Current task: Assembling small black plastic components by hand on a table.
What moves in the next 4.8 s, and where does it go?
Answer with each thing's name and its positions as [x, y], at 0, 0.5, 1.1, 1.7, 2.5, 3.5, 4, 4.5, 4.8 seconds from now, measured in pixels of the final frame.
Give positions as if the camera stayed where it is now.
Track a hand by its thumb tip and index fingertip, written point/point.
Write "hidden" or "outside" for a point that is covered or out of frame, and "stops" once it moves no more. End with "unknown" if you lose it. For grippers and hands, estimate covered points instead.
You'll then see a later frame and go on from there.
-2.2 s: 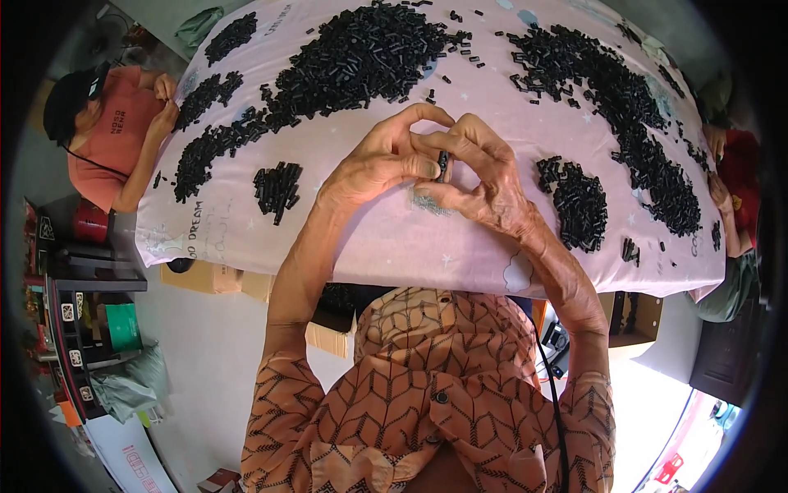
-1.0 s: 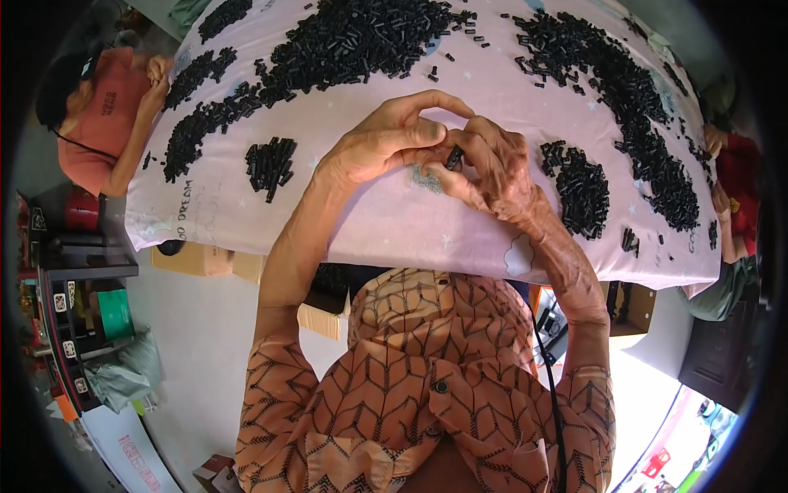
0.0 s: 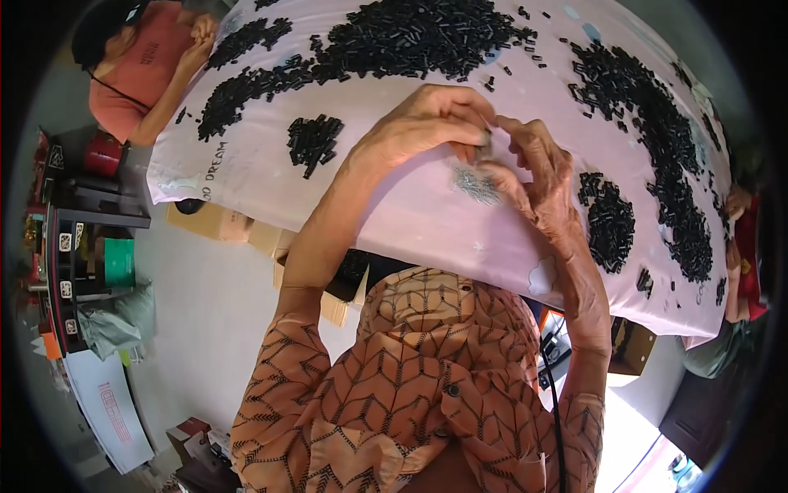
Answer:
black plastic assembled component: [481, 147] [308, 115] hidden hidden hidden hidden hidden hidden hidden
small black plastic shell: hidden hidden hidden [418, 83] [477, 93] [498, 118] [501, 122] [455, 63] [422, 43]
left hand: [481, 141]/[494, 125] [304, 117]/[306, 108] [375, 81]/[388, 77] [404, 84]/[418, 76] [471, 105]/[483, 96] [484, 113]/[493, 107] [491, 118]/[494, 117] [442, 69]/[453, 59] [406, 46]/[416, 39]
right hand: [483, 167]/[501, 126] [499, 142]/[508, 121] [508, 142]/[512, 126] [500, 142]/[503, 131] [487, 170]/[487, 167] [518, 128]/[515, 121] [518, 131]/[516, 124] [521, 127]/[519, 115] [502, 136]/[493, 129]

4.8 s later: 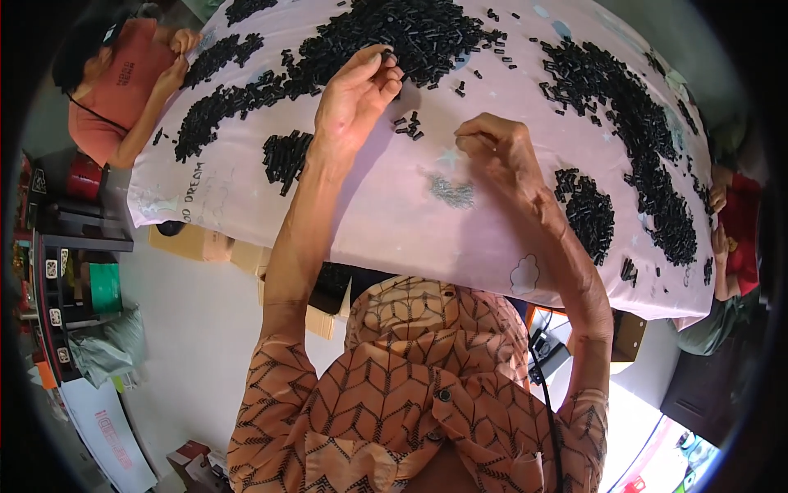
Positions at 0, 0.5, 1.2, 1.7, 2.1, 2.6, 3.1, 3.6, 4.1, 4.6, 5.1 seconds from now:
small black plastic shell: [388, 55] [376, 48] [442, 95] [452, 107] [459, 111] [463, 116] [465, 117] [470, 123] [472, 126] [468, 136] [468, 128]
small black plastic insert: hidden hidden [472, 122] [480, 123] [485, 125] [480, 125] [484, 129] [485, 130] [481, 133] [475, 140] [471, 143]
left hand: [372, 59]/[381, 51] [361, 49]/[373, 49] [427, 96]/[438, 87] [436, 104]/[442, 101] [442, 109]/[453, 101] [448, 117]/[459, 106] [455, 117]/[463, 105] [460, 128]/[466, 116] [468, 132]/[475, 123] [464, 136]/[472, 133] [461, 134]/[476, 121]
right hand: [472, 140]/[462, 135] [434, 120]/[414, 117] [484, 130]/[477, 121] [488, 131]/[476, 119] [490, 132]/[481, 120] [491, 131]/[483, 119] [492, 139]/[489, 130] [490, 140]/[494, 135] [487, 145]/[496, 140] [492, 159]/[490, 146] [470, 155]/[488, 143]

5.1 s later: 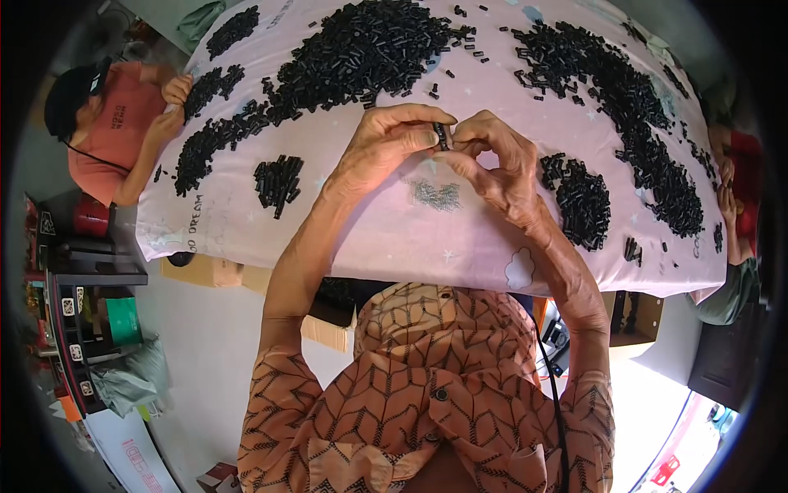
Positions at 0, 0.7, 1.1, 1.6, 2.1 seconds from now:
small black plastic shell: [440, 131] [446, 144] [451, 154] [455, 163] [455, 168]
small black plastic insert: [445, 144] [443, 159] [447, 167] [450, 174] [452, 177]
left hand: [433, 137]/[447, 122] [436, 153]/[447, 117] [439, 165]/[456, 124] [436, 142]/[459, 127] [433, 147]/[461, 132]
right hand: [445, 157]/[460, 142] [434, 174]/[437, 128] [438, 176]/[437, 140] [440, 179]/[442, 144] [439, 182]/[447, 154]

